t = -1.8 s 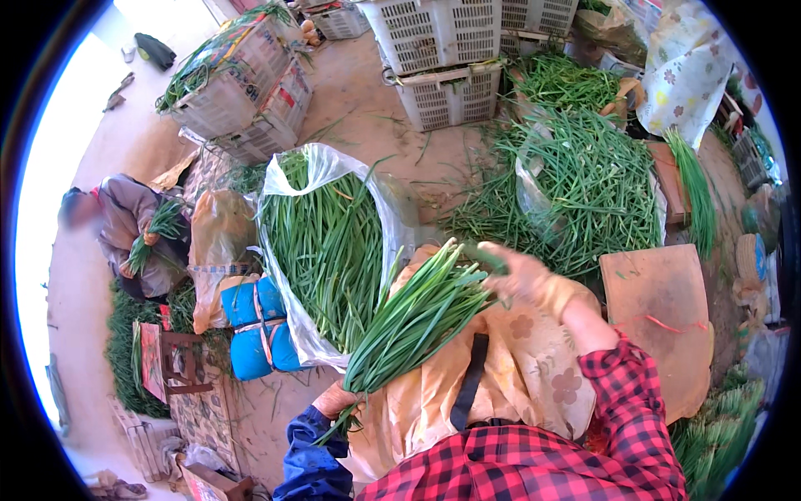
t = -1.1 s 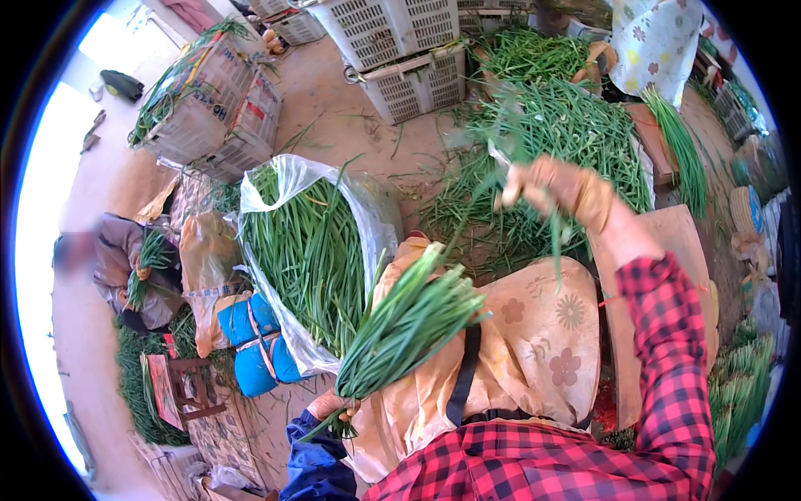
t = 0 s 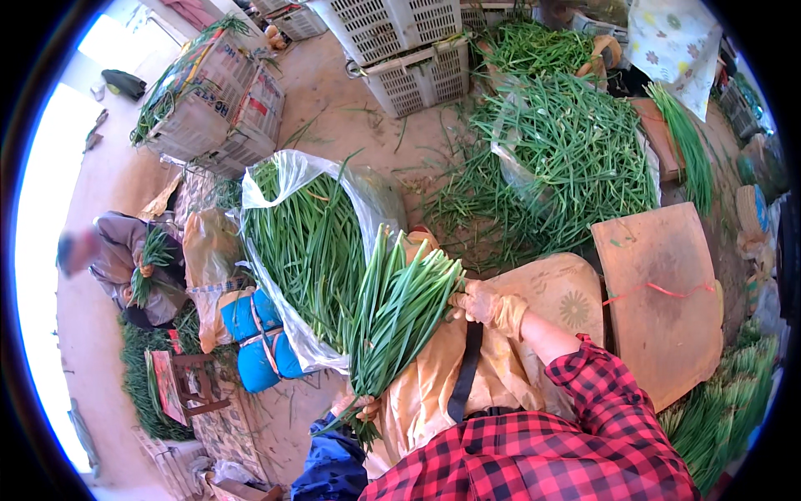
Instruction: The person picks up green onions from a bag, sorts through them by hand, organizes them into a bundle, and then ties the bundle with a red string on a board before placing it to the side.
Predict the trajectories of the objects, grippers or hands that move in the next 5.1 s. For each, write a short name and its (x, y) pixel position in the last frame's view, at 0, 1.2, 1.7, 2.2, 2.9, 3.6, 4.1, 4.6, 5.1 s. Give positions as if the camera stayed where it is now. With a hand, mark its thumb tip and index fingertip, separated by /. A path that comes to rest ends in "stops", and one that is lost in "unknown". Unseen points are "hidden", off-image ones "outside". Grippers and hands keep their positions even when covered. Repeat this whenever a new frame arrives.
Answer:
bunch of green onions: (396, 313) (409, 316) (426, 318) (472, 346) (461, 356) (468, 366) stops
left hand: (368, 397)/(375, 397) (360, 390)/(363, 384) (356, 370)/(366, 315) (387, 448)/(415, 412) (422, 393)/(450, 377) (435, 399)/(450, 375) (437, 414)/(449, 377) (455, 416)/(456, 380) (443, 414)/(450, 378)
right hand: (447, 299)/(440, 295) (534, 236)/(549, 214) (420, 353)/(400, 367) (496, 299)/(472, 299) (515, 237)/(495, 234) (535, 193)/(530, 174) (485, 318)/(473, 297) (498, 247)/(490, 227) (519, 257)/(534, 275)

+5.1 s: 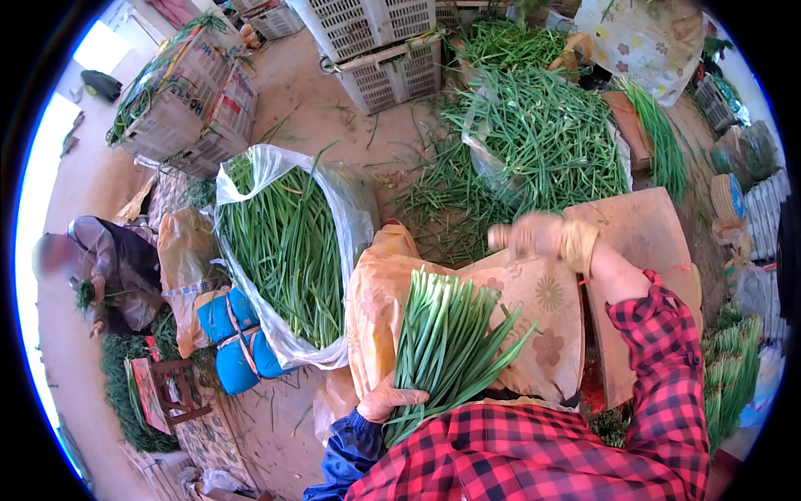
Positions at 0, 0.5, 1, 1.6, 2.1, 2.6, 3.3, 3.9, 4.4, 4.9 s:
bunch of green onions: (444, 351) (427, 345) (419, 345) (427, 332) (457, 334) (460, 342) (466, 186) (420, 242) (391, 243) (378, 259)
left hand: (428, 400)/(433, 365) (388, 386)/(410, 350) (384, 382)/(406, 349) (403, 381)/(423, 345) (440, 345)/(427, 310) (430, 320)/(430, 304) (389, 244)/(464, 241) (435, 321)/(461, 312) (407, 319)/(442, 303) (405, 356)/(417, 315)
right hand: (495, 240)/(511, 258) (454, 235)/(446, 239) (481, 281)/(478, 304) (494, 274)/(445, 240) (463, 316)/(416, 213) (454, 269)/(448, 260) (433, 303)/(413, 293) (436, 380)/(415, 375) (422, 367)/(397, 352) (452, 229)/(442, 217)

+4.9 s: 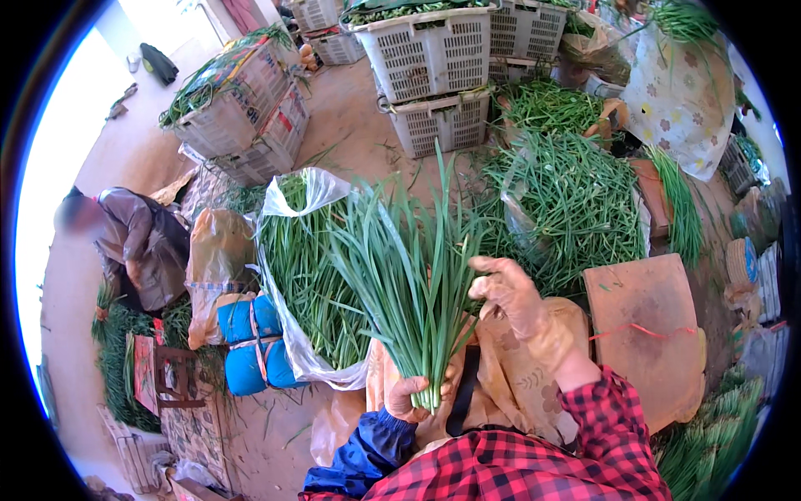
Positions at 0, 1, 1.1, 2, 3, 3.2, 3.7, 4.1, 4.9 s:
bunch of green onions: (413, 294) (391, 283) (416, 281) (695, 364) (654, 358) (657, 340) (647, 325) (639, 346) (636, 328)
left hand: (425, 383)/(439, 350) (428, 364)/(410, 324) (444, 370)/(423, 323) (653, 285)/(682, 290) (620, 334)/(654, 321) (632, 336)/(662, 315) (588, 355)/(605, 346) (482, 322)/(488, 297) (391, 364)/(344, 346)
right hand: (484, 277)/(476, 266) (463, 348)/(441, 344) (461, 333)/(430, 334) (701, 389)/(698, 362) (622, 355)/(668, 330) (638, 354)/(668, 320) (636, 349)/(672, 317) (625, 325)/(639, 285) (408, 373)/(409, 370)

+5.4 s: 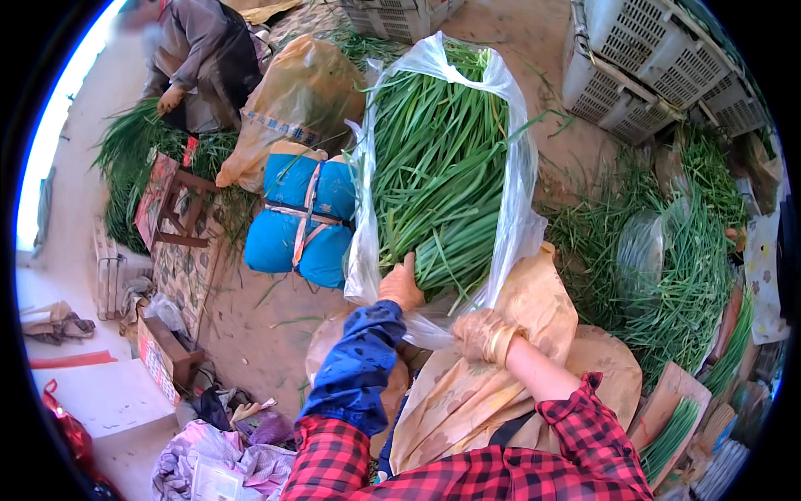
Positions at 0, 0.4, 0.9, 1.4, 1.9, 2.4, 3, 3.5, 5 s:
bunch of green onions: (457, 250) (468, 229) (516, 250) (516, 247) (500, 262) (508, 301) (518, 297) (529, 336) (517, 382)
left hand: (417, 289)/(409, 254) (455, 276)/(434, 251) (463, 273)/(447, 246) (424, 257)/(408, 247) (471, 301)/(452, 273) (491, 385)/(469, 335) (522, 203)/(537, 180) (485, 192)/(489, 173) (518, 468)/(582, 452)
right hand: (459, 340)/(463, 334) (467, 298)/(444, 300) (518, 283)/(490, 274) (524, 281)/(489, 276) (510, 283)/(491, 278) (528, 335)/(501, 324) (550, 336)/(508, 329) (585, 412)/(536, 408) (551, 438)/(531, 427)

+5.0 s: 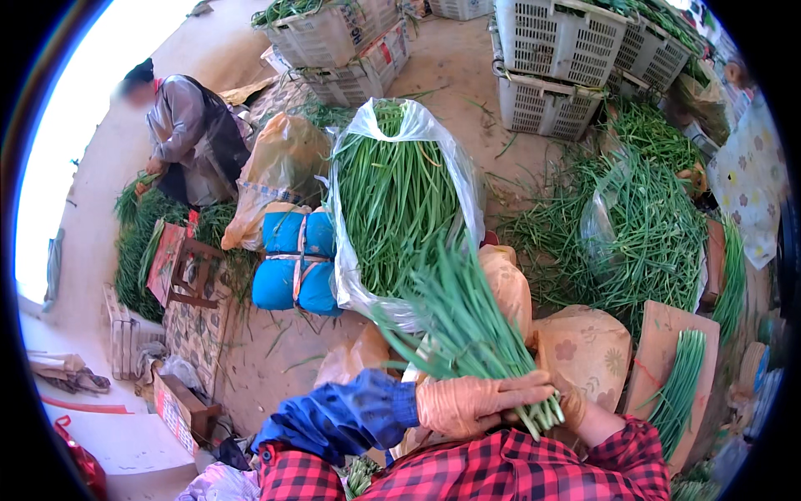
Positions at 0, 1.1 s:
bunch of green onions: (473, 336) (503, 306)
left hand: (497, 414)/(550, 378) (538, 288)/(520, 253)
right hand: (532, 390)/(509, 385) (533, 260)/(525, 255)

